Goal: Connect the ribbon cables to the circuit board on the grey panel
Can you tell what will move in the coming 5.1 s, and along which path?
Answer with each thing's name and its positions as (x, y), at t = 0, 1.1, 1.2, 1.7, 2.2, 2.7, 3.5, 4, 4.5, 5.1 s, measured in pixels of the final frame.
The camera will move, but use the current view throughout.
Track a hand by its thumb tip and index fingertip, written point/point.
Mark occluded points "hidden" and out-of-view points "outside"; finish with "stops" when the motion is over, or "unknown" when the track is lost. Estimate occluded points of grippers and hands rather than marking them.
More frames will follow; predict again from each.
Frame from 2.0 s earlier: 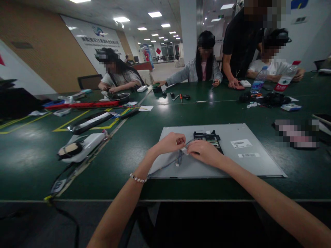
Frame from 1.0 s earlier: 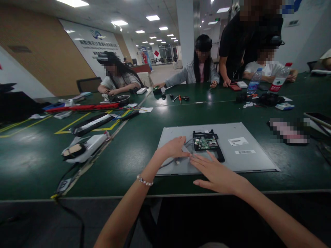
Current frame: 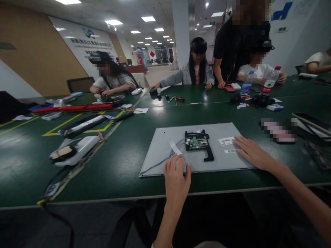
grey metal panel: (199, 148) (161, 144) (160, 144) (153, 144) stops
circuit board in black bracket: (197, 142) (197, 142) (197, 142) (197, 142) (151, 138) (145, 132) stops
left hand: (187, 165)/(187, 161) (187, 167)/(188, 162) (187, 167)/(188, 162) (187, 168)/(188, 161) (159, 153)/(153, 140) (154, 140)/(150, 132) (121, 126)/(123, 123) (144, 122)/(146, 120) (126, 132)/(122, 129) (123, 135)/(117, 135)
right hand: (239, 151)/(233, 141) (193, 149)/(190, 141) (190, 148)/(188, 141) (182, 147)/(181, 140) stops

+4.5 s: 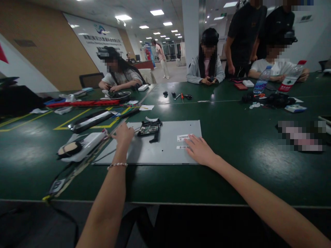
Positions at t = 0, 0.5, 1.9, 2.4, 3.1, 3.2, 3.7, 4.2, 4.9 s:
grey metal panel: (157, 142) (157, 142) (174, 144) (177, 144) (192, 147) (196, 147) (208, 149) (213, 150) (214, 151)
left hand: (131, 129)/(127, 126) (127, 132)/(122, 132) (129, 130)/(129, 130) (133, 128)/(132, 128) (147, 127)/(146, 127) (149, 127)/(149, 126) (160, 127)/(160, 127) (163, 129)/(163, 127) (167, 129)/(165, 122)
right hand: (186, 149)/(185, 140) (189, 149)/(187, 140) (223, 116)/(219, 119) (226, 117)/(221, 118) (236, 118)/(233, 118) (238, 119)/(235, 119) (245, 121)/(248, 120) (241, 129)/(248, 124) (206, 138)/(204, 118)

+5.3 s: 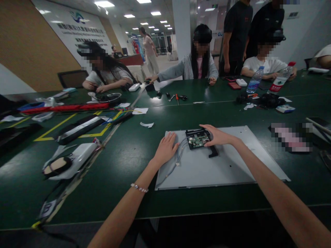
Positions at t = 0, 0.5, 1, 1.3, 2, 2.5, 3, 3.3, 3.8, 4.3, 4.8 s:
circuit board in black bracket: (199, 139) (210, 147) (213, 150) stops
white tape strip: (147, 125) (147, 125) (147, 125) (147, 125) (147, 125) (152, 125) (152, 123) (177, 127) (198, 144) (200, 142) (196, 146)
left hand: (178, 144)/(177, 135) (178, 144)/(178, 136) (176, 146)/(176, 137) (202, 153)/(197, 132) (205, 165)/(204, 137) (154, 128)/(154, 123) (151, 126)/(151, 128) (175, 130)/(174, 131) (201, 144)/(202, 143) (198, 145)/(198, 145) (194, 146)/(197, 144)
right hand: (206, 146)/(200, 125) (220, 154)/(214, 132) (223, 158)/(216, 136) (223, 158)/(216, 136) (221, 161)/(215, 137) (221, 150)/(217, 135) (220, 150)/(216, 135) (218, 146)/(213, 133) (207, 143)/(204, 141) (216, 135)/(213, 136) (215, 141)/(211, 141)

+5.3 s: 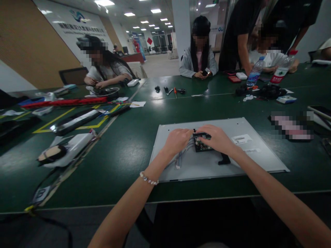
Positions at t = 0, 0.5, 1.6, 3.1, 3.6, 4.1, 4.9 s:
grey metal panel: (208, 147) (208, 147) (208, 147) (208, 147) (208, 147) (208, 147) (201, 149)
white tape strip: (190, 138) (184, 140) (183, 148) stops
left hand: (190, 136)/(192, 134) (175, 129)/(177, 130) (184, 152)/(180, 143) outside unknown
right hand: (200, 138)/(195, 135) (194, 144)/(190, 146) (191, 160)/(190, 162) unknown

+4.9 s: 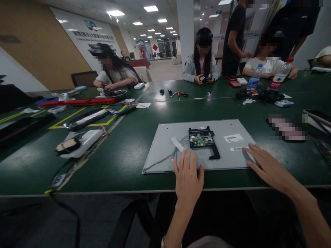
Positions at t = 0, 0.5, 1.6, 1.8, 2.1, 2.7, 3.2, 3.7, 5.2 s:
grey metal panel: (201, 145) (179, 143) (148, 141) stops
circuit board in black bracket: (201, 138) (201, 138) (201, 138) (201, 138) (145, 136) (138, 129) stops
left hand: (199, 165)/(197, 155) (200, 166)/(196, 154) (195, 168)/(194, 154) (168, 157)/(166, 144) (154, 148)/(152, 136) (140, 138)/(137, 131) (118, 137)/(121, 136) (134, 116)/(137, 113) (128, 133)/(124, 129)
right hand: (249, 163)/(245, 149) (217, 167)/(211, 151) (184, 161)/(175, 152) (180, 162)/(174, 151) (180, 162)/(174, 151) (180, 162)/(174, 151) (180, 162)/(174, 151) (179, 161)/(173, 150) (193, 132)/(189, 125)

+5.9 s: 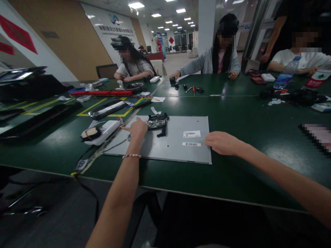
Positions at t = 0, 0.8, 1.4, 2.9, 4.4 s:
grey metal panel: (165, 138) (166, 138) (175, 139) hidden (227, 142)
left hand: (143, 124)/(138, 119) (206, 139)/(211, 134) (220, 145)/(224, 135) unknown
right hand: (210, 146)/(206, 148) (216, 146)/(210, 149) (227, 148)/(219, 145) (251, 125)/(242, 121) unknown

